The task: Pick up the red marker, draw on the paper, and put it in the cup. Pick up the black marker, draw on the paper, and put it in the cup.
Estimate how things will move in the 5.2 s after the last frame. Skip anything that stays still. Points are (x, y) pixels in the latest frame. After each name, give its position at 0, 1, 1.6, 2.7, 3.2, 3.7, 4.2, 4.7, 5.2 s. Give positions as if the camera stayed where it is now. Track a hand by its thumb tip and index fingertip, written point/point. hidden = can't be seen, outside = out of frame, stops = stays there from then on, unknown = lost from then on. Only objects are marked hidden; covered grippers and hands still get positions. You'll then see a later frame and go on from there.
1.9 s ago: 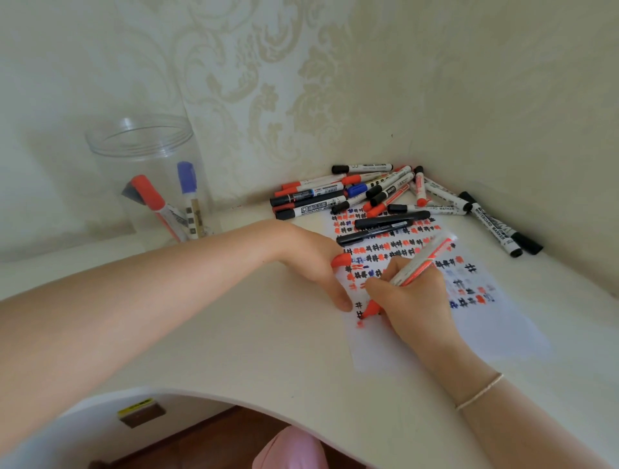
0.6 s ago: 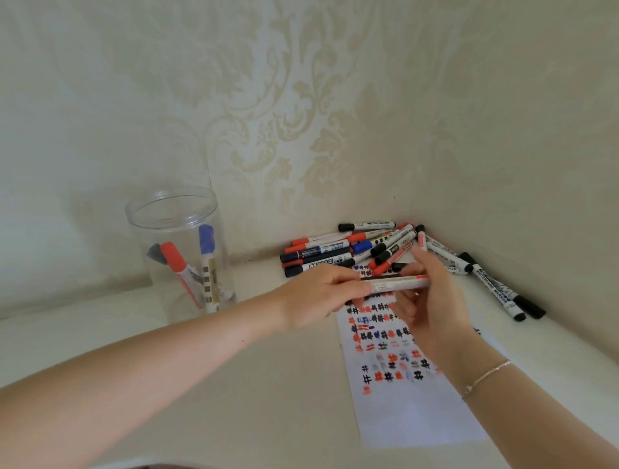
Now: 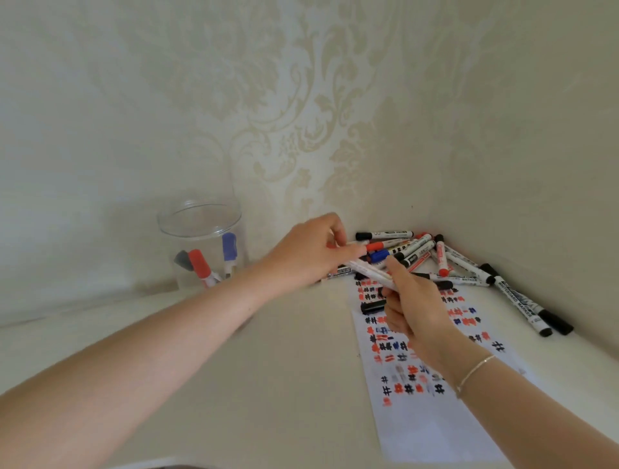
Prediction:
white marker with red cap: (368, 270) (217, 161) (241, 261) stops
slim black marker: (375, 307) (333, 298) (337, 282) (383, 271) (421, 269) (450, 336) (434, 355) stops
left hand: (369, 246)/(347, 249) (231, 121)/(203, 108) (319, 251)/(336, 246) (387, 280)/(380, 307) (399, 288)/(357, 290) (387, 352)/(353, 337) (383, 363)/(349, 335) stops
right hand: (387, 261)/(385, 289) (328, 296)/(319, 277) (330, 280)/(319, 266) (364, 268)/(386, 271) (398, 266)/(414, 265) (398, 329)/(407, 347) (402, 356)/(416, 373) (408, 356)/(424, 371) (406, 358)/(426, 374)

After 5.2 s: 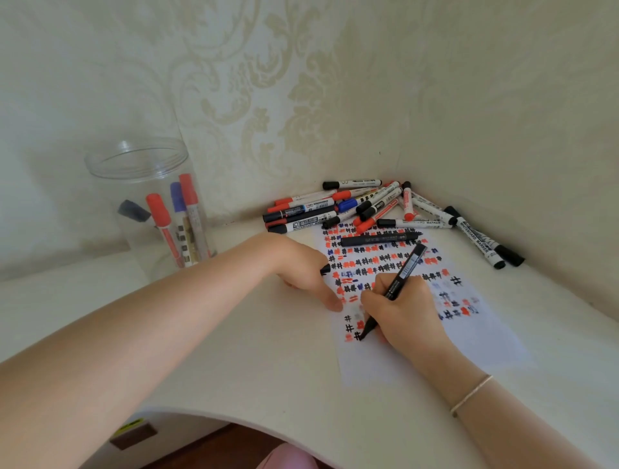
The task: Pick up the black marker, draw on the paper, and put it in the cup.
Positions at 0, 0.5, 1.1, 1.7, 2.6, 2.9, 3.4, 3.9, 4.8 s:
slim black marker: (393, 290) (406, 244) (389, 240) (339, 218) (113, 62) (180, 196) (195, 225) stops
thick black marker: (379, 238) (379, 238) (379, 238) (379, 238) (365, 237) (332, 220) (318, 203) (348, 186) (399, 261)
left hand: (349, 305)/(314, 282) (338, 269)/(340, 272) (365, 250)/(380, 251) (327, 193)/(309, 212) outside (179, 112)/(170, 144) (309, 211)/(298, 206) (341, 215)/(324, 236) (346, 296)/(314, 282)
right hand: (369, 297)/(386, 308) (379, 222)/(375, 231) (347, 224)/(351, 240) (351, 197)/(356, 215) (343, 242)/(333, 226) (317, 222)/(310, 201) (310, 214)/(319, 218) (306, 197)/(318, 211) (366, 273)/(377, 275)

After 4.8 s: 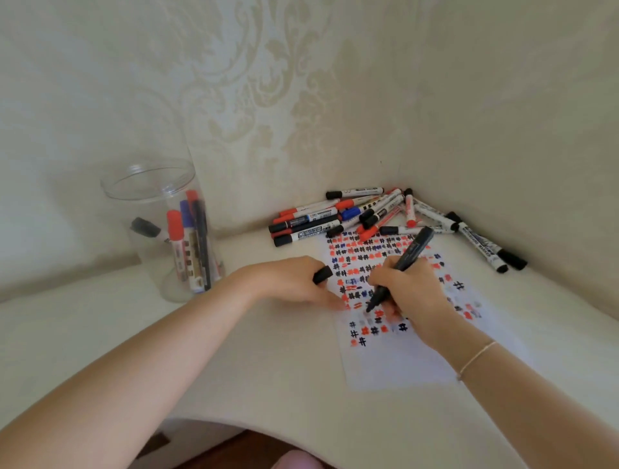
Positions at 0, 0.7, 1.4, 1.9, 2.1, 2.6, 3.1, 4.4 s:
thick black marker: (399, 269) (400, 291) (397, 293) (409, 227) (391, 234) (380, 224) (342, 228) (166, 158)
left hand: (351, 303)/(319, 290) (349, 307)/(321, 294) (350, 309)/(321, 294) (349, 272)/(341, 279) (351, 267)/(347, 273) (353, 237)/(352, 254) (323, 210)/(317, 233) (155, 114)/(138, 114)
right hand: (369, 280)/(379, 283) (374, 299)/(391, 304) (372, 300)/(389, 307) (373, 212)/(369, 229) (363, 219)/(369, 233) (343, 215)/(348, 226) (357, 211)/(355, 227) (290, 236)/(280, 226)

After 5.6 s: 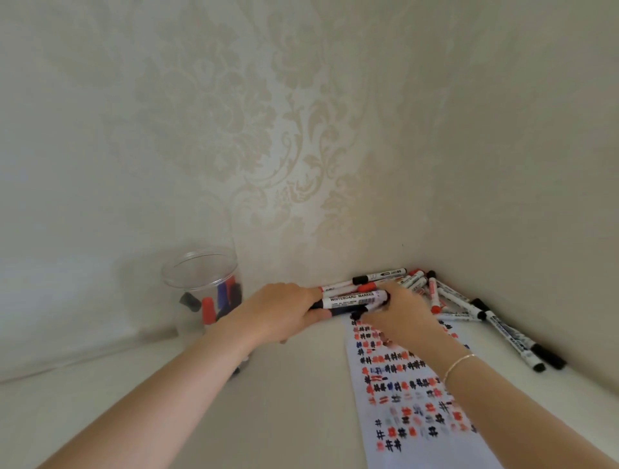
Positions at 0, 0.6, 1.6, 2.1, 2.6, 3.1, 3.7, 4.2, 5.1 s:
white whiteboard marker with black cap: (350, 301) (384, 293) (442, 385) (441, 385) (439, 384) (448, 378) (434, 325) (410, 331) (340, 285)
left hand: (333, 308)/(324, 307) (375, 316)/(370, 346) (379, 406)/(350, 383) (378, 406)/(352, 380) (377, 404)/(351, 380) (378, 403)/(352, 381) (384, 351)/(381, 355) (387, 350)/(397, 347) (329, 262)/(315, 264)
right hand: (361, 314)/(370, 303) (347, 297)/(359, 311) (412, 396)/(424, 402) (413, 398)/(425, 406) (408, 397)/(426, 406) (404, 383)/(425, 396) (402, 314)/(400, 315) (376, 321)/(384, 331) (367, 300)/(361, 308)

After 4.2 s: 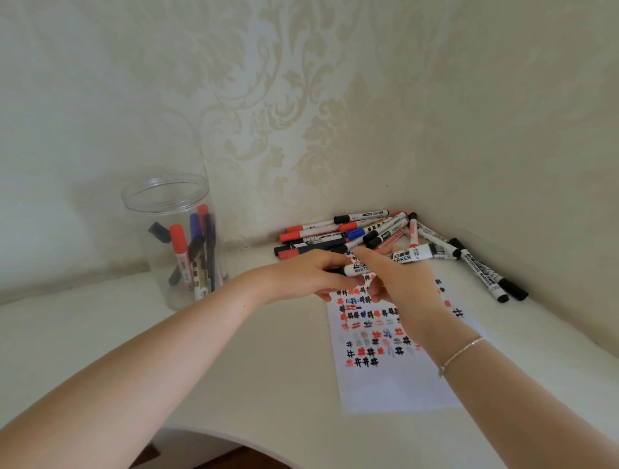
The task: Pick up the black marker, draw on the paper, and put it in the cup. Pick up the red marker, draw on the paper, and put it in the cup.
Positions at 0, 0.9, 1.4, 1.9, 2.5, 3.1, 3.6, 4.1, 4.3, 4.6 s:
white whiteboard marker with black cap: (385, 261) (318, 216) (136, 120) (186, 204) (187, 228) (188, 253) stops
dark marker with red cap: (309, 249) (309, 249) (308, 247) (277, 226) (308, 222) (365, 228) (350, 223) (392, 242) (414, 280) (422, 306)
left hand: (361, 279)/(371, 276) (307, 189)/(293, 191) (85, 49)/(100, 60) (191, 186)/(192, 199) (308, 197)/(297, 210) (320, 232)/(326, 257) (315, 243)/(311, 251) (319, 244)/(312, 272) (347, 264)/(326, 294) (356, 285)/(326, 302)
right hand: (353, 251)/(360, 261) (345, 233)/(339, 239) (300, 257)/(290, 239) (268, 229)/(269, 220) (286, 220)/(282, 224) (311, 220)/(322, 244) (316, 229)/(320, 245) (345, 250)/(368, 259) (354, 281)/(376, 292) (367, 305)/(380, 318)

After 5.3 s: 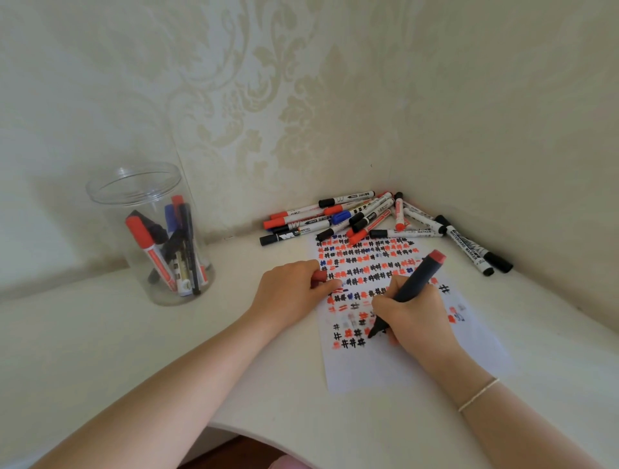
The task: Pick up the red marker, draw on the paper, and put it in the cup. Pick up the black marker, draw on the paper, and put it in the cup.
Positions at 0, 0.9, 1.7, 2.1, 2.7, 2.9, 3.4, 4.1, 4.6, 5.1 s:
dark marker with red cap: (407, 293) (407, 292) (409, 248) (373, 256) (355, 242) (355, 249) (320, 207) (113, 102) (170, 219) hidden
white marker with black cap: (301, 225) (301, 225) (301, 225) (301, 225) (301, 225) (301, 225) (300, 224) (300, 222) (269, 201) (266, 180)
left hand: (342, 275)/(314, 286) (342, 276)/(314, 286) (332, 268)/(325, 275) (334, 271)/(328, 279) (342, 272)/(323, 273) (341, 275)/(324, 277) (311, 194)/(309, 196) (61, 36)/(66, 70) (176, 161)/(151, 190) (274, 158)/(269, 159)
right hand: (376, 302)/(388, 308) (375, 304)/(386, 308) (379, 233)/(376, 240) (346, 248)/(349, 253) (345, 230)/(344, 234) (347, 234)/(350, 244) (343, 190)/(327, 216) (303, 234)/(287, 223) (247, 193)/(242, 173) (261, 192)/(269, 187)

